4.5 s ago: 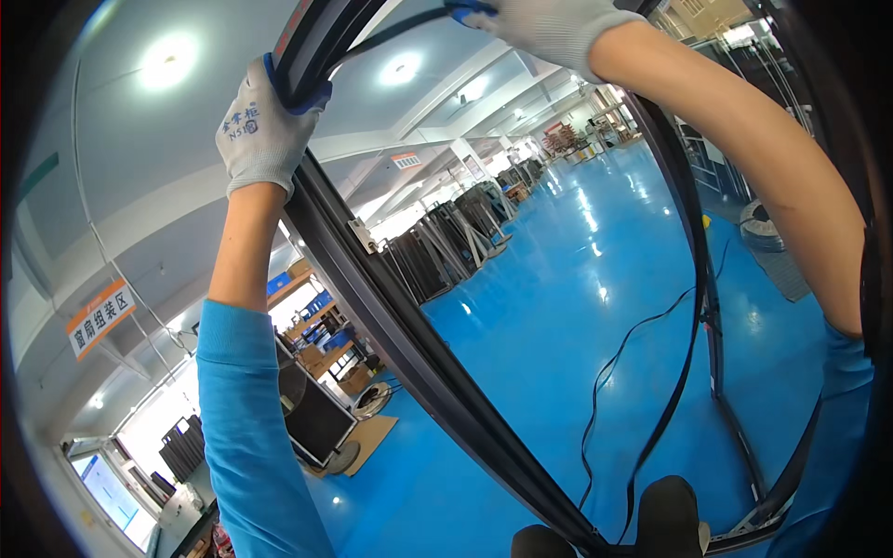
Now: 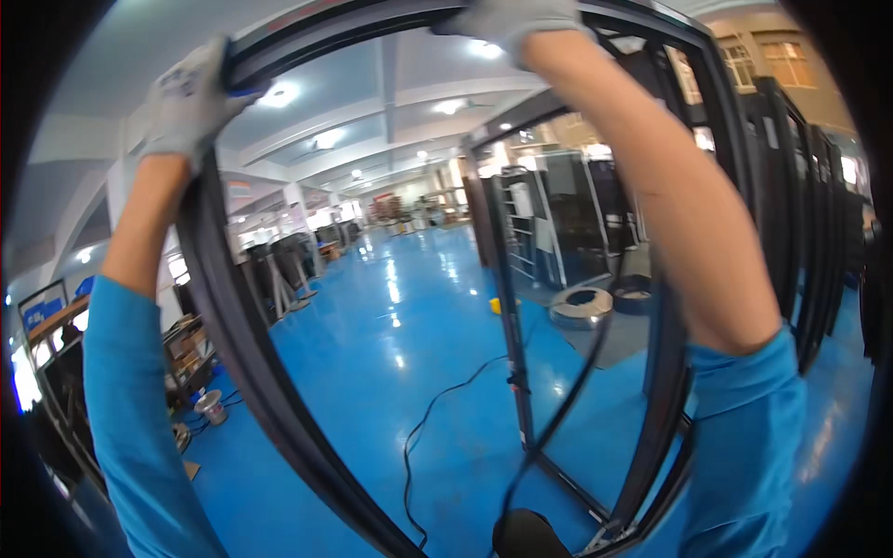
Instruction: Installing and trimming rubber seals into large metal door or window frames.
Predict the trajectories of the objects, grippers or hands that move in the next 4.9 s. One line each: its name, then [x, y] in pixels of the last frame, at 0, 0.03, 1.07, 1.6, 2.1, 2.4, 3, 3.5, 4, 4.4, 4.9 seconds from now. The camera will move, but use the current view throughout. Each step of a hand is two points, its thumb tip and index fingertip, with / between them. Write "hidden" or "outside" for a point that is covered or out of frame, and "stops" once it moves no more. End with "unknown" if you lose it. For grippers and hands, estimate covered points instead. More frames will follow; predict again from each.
black rubber seal strip: [615, 286] [595, 325] [563, 267] [575, 292] [571, 288] [569, 286] [565, 281] [547, 253] [581, 242] [574, 239] [569, 229]
scissors with red and yellow handles: hidden hidden hidden hidden outside outside [590, 533] [503, 275] [480, 131] [481, 123] [478, 118]
left hand: [233, 95]/[216, 48] [230, 94]/[210, 49] [377, 34]/outside [359, 36]/[343, 2] unknown
right hand: [439, 19]/outside [439, 14]/outside [465, 42]/[465, 39] [503, 76]/[485, 70] outside outside outside/[587, 557] [485, 297]/[497, 257] [461, 144]/[472, 124] [463, 130]/[467, 125] [465, 139]/[468, 121]

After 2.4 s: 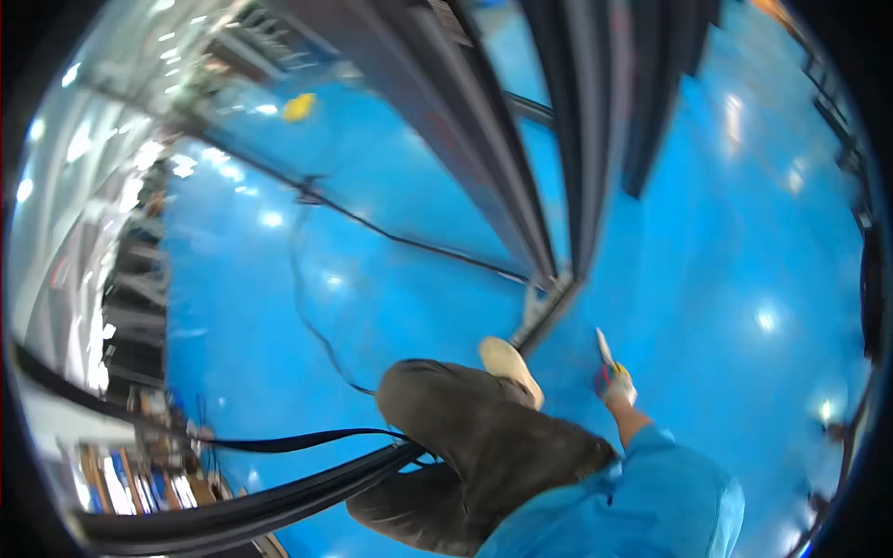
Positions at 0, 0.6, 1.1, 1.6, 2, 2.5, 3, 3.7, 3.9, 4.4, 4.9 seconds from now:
black rubber seal strip: [68, 199] [55, 213] [58, 180] [71, 115] [78, 112] [69, 114] [72, 110] [64, 116] [69, 110] stops
scissors with red and yellow handles: [610, 363] [493, 357] [57, 260] hidden hidden hidden hidden hidden hidden hidden hidden
right hand: [616, 396]/[620, 393] [556, 352]/[543, 330] [64, 304]/[48, 249] unknown

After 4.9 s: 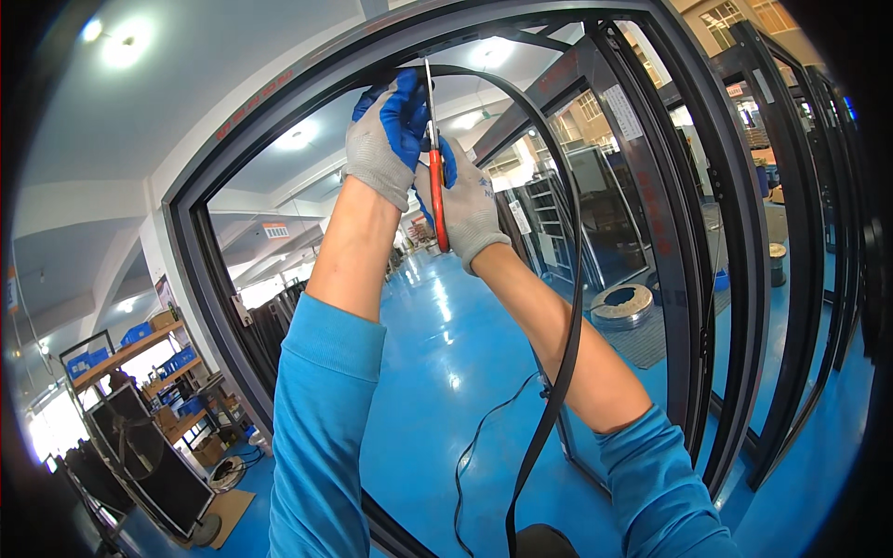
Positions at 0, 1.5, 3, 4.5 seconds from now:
left hand: [402, 80]/[403, 77] [407, 79]/[411, 73] [338, 98]/[308, 72] [348, 88]/[323, 38]
right hand: [421, 170]/[425, 161] [423, 166]/[428, 159] outside/[637, 552] [404, 61]/[387, 53]

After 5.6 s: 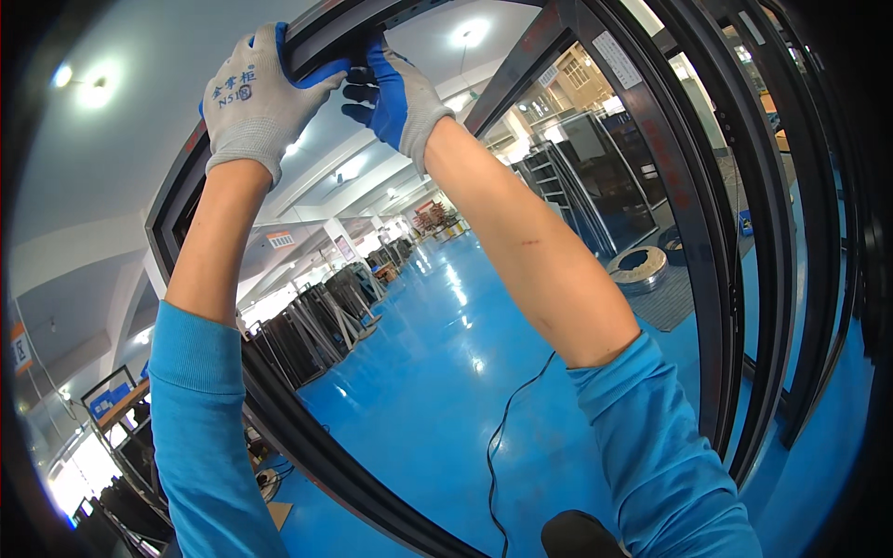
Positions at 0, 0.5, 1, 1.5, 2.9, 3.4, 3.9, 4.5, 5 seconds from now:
left hand: [334, 70]/[280, 37] [336, 63]/[279, 37] [337, 60]/[283, 26] [332, 60]/[276, 29] [312, 69]/[291, 30] [256, 129]/[238, 69] [225, 129]/[200, 68] [434, 320]/[413, 286] [501, 378]/[476, 354]
right hand: [370, 36]/[352, 55] [368, 30]/[337, 36] [359, 39]/[337, 30] [348, 42]/[324, 40] [356, 75]/[338, 67] [518, 443]/[506, 441] outside outside outside

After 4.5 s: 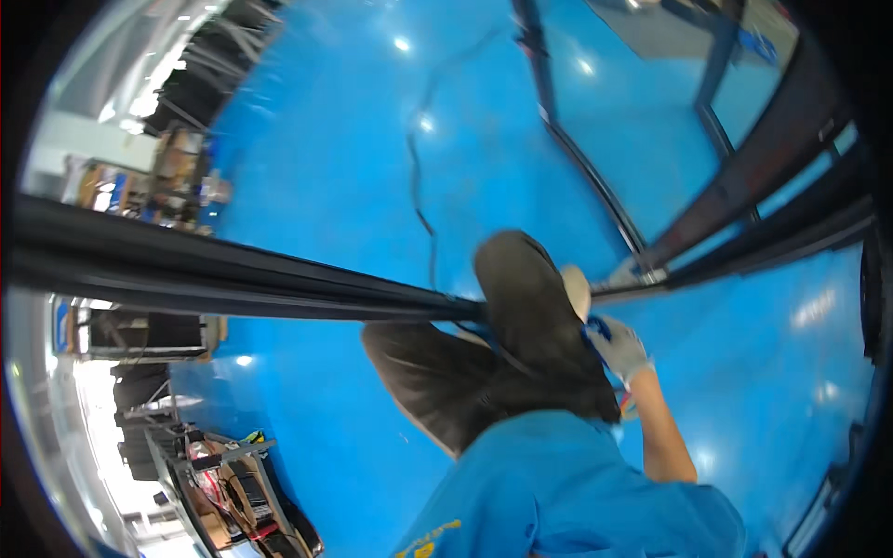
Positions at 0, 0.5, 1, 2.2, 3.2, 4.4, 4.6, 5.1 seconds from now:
black rubber seal strip: [505, 356] [518, 377] [537, 393] [268, 189] [199, 164] [211, 158] [209, 165] [216, 158]
right hand: [591, 332]/[594, 327] [620, 384]/[630, 401] [634, 386]/[630, 392] unknown

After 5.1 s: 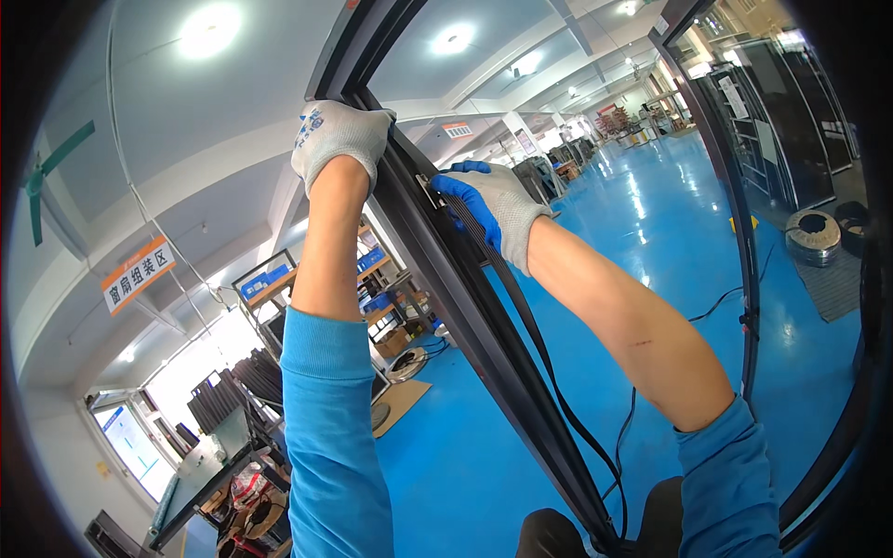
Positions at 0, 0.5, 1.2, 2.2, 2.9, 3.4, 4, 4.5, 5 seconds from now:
black rubber seal strip: [530, 328] [688, 461] [664, 525] [637, 516] [624, 522] [622, 525] [625, 525] stops
left hand: [380, 116]/[349, 136] [571, 385]/[594, 329] [633, 517]/[639, 503] [578, 554]/[583, 550] outside/[584, 555] outside/[584, 554] outside/[584, 553] outside/[584, 555] outside/[589, 557]
right hand: [436, 175]/[436, 184] [625, 395]/[621, 398] [675, 509]/[673, 497] outside outside outside outside outside outside

